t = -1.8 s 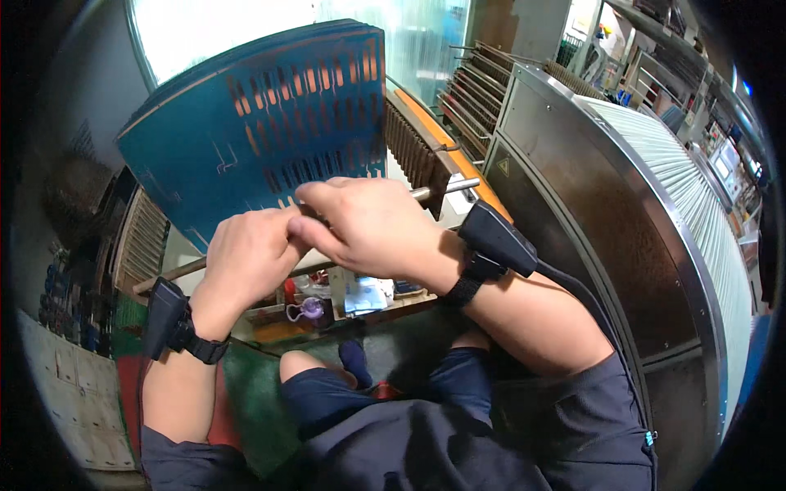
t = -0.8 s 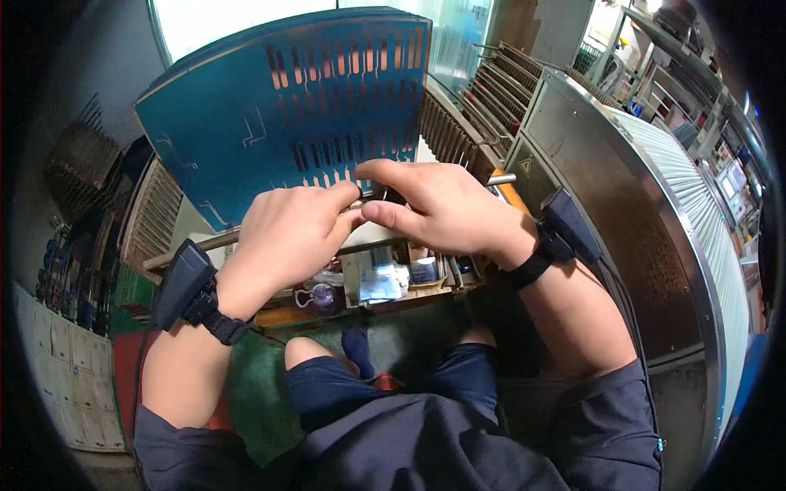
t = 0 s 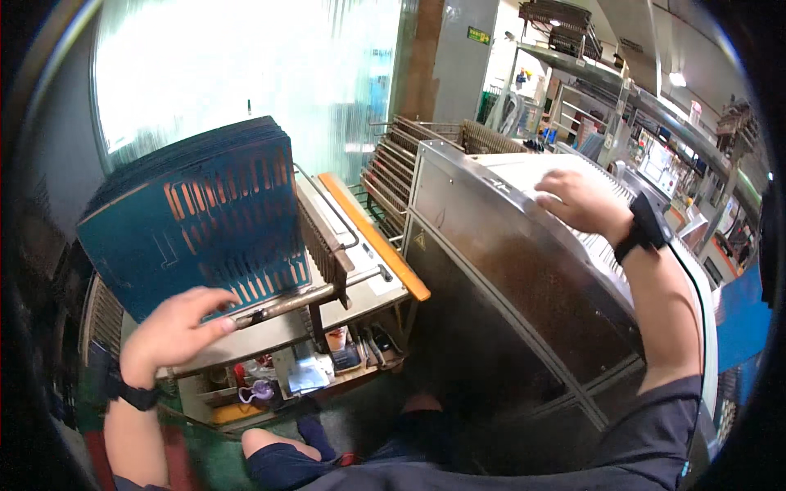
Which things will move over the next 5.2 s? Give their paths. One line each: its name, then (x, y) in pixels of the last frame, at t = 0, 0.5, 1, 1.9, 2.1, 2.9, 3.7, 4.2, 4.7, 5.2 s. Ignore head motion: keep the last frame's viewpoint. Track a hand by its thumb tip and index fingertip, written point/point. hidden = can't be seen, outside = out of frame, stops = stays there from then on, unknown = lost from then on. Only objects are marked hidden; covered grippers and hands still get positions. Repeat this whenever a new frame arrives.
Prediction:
left hand: (229, 325)/(229, 304) (227, 306)/(224, 293) (227, 307)/(225, 294) (224, 314)/(223, 296) (221, 319)/(222, 295) (224, 323)/(219, 298) (222, 324)/(219, 301) (227, 317)/(225, 299) (221, 317)/(220, 297) (215, 302)/(206, 281)
right hand: (541, 202)/(541, 187) (511, 230)/(506, 194) (494, 199)/(496, 185) (504, 199)/(502, 185) (504, 201)/(502, 187) (511, 202)/(508, 189) (513, 207)/(510, 189) (506, 202)/(504, 185) (505, 202)/(503, 186) (516, 207)/(514, 190)

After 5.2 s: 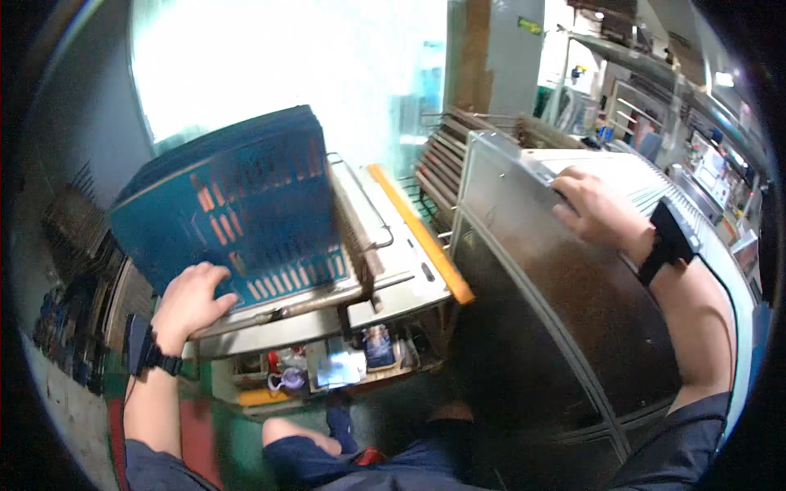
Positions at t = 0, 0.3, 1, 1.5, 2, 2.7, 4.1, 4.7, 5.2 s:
left hand: (228, 299)/(221, 277) (216, 285)/(207, 272) (239, 318)/(240, 290) (233, 311)/(235, 273) (227, 300)/(228, 263) (228, 299)/(227, 270) (233, 294)/(240, 263) unknown
right hand: (560, 209)/(559, 189) (552, 203)/(551, 185) (567, 204)/(570, 193) (562, 202)/(564, 189) (560, 205)/(561, 188) (550, 206)/(547, 185) (540, 198)/(538, 182) (541, 199)/(537, 184) (544, 194)/(541, 181)

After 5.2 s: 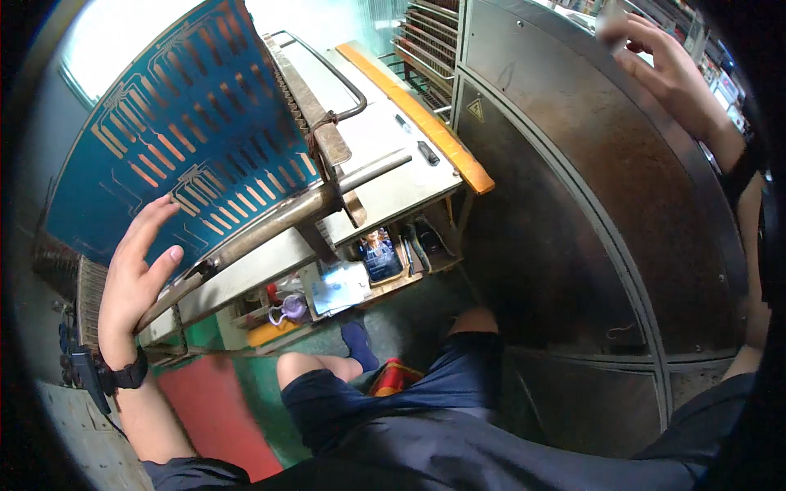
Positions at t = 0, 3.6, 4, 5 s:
right hand: (622, 56)/(610, 39) (718, 241)/(733, 178) (711, 225)/(721, 174) (703, 213)/(715, 156)

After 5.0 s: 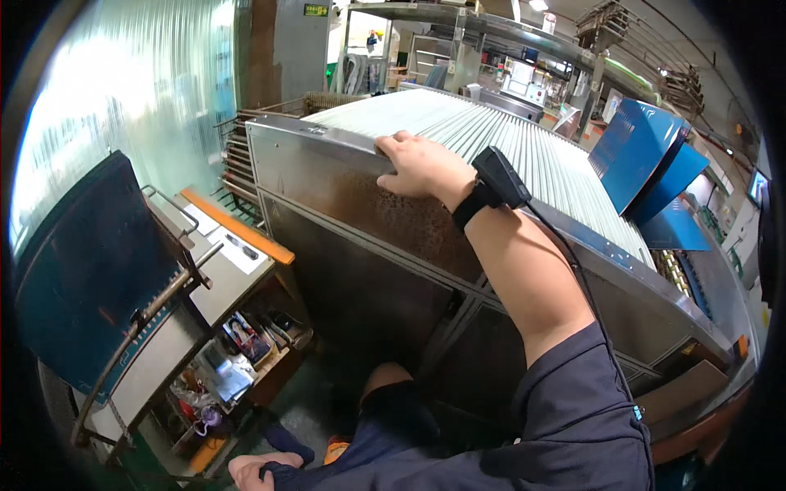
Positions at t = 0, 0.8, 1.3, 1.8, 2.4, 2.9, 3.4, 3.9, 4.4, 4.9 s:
left hand: (268, 473)/(261, 464) (264, 480)/(258, 472) (265, 468)/(263, 458) (261, 476)/(259, 467) (257, 476)/(255, 467) (252, 482)/(250, 473) (252, 480)/(250, 472) (277, 447)/(276, 444) (278, 425)/(275, 429) (277, 421)/(278, 424)
right hand: (385, 182)/(385, 146) (373, 185)/(367, 145) (368, 181)/(364, 142) (362, 184)/(358, 145) (365, 183)/(356, 144) (373, 183)/(361, 144) (365, 182)/(355, 144) (371, 185)/(359, 146) stops

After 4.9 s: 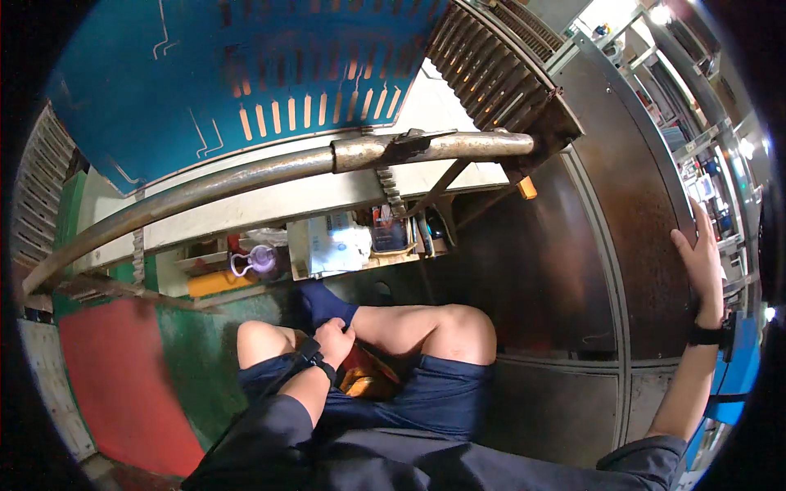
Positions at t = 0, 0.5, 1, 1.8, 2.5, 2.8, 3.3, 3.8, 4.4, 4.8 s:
orange-yellow cylinder: (220, 282) (220, 282) (220, 282) (220, 282) (220, 282) (220, 282) (220, 282) (220, 282) (232, 286) (237, 289)
left hand: (346, 325)/(342, 327) (330, 331)/(328, 334) (316, 351)/(317, 349) (346, 323)/(350, 329) (341, 362)/(341, 363) (340, 371)/(340, 368) (232, 340)/(233, 325) (200, 330)/(194, 311) (218, 296)/(217, 291) (222, 295)/(221, 293)
right hand: (682, 234)/(694, 197) (677, 241)/(692, 203) (399, 377)/(374, 351) (389, 292)/(397, 290) (354, 312)/(361, 310) (345, 312)/(353, 309) (206, 350)/(163, 335) (186, 287)/(144, 249) (185, 275)/(140, 245) (182, 274)/(139, 244)

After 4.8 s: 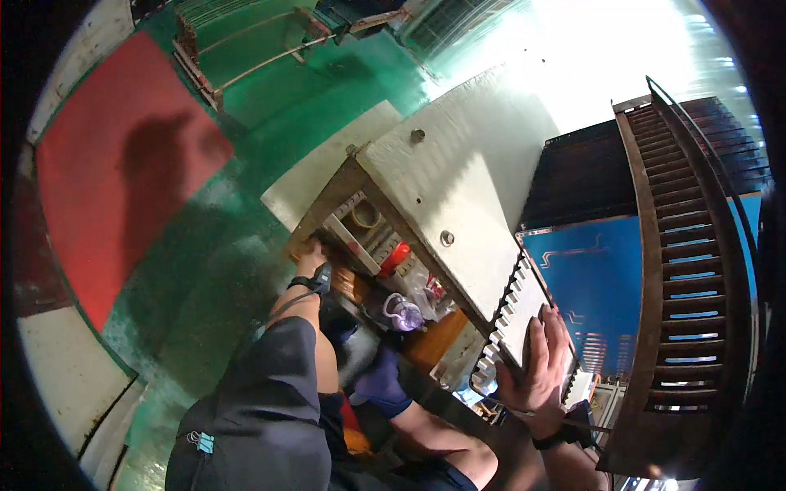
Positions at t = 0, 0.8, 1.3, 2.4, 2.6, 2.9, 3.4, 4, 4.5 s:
left hand: (320, 264)/(317, 258) (336, 299)/(339, 287) (354, 417)/(353, 395) (672, 412)/(687, 383) (668, 409)/(682, 382) (673, 402)/(688, 373) (670, 411)/(683, 384) (677, 413)/(688, 386) (679, 407)/(692, 381)
right hand: (505, 362)/(536, 318) (520, 373)/(548, 334) (557, 444)/(584, 417) (640, 472)/(642, 463) stops

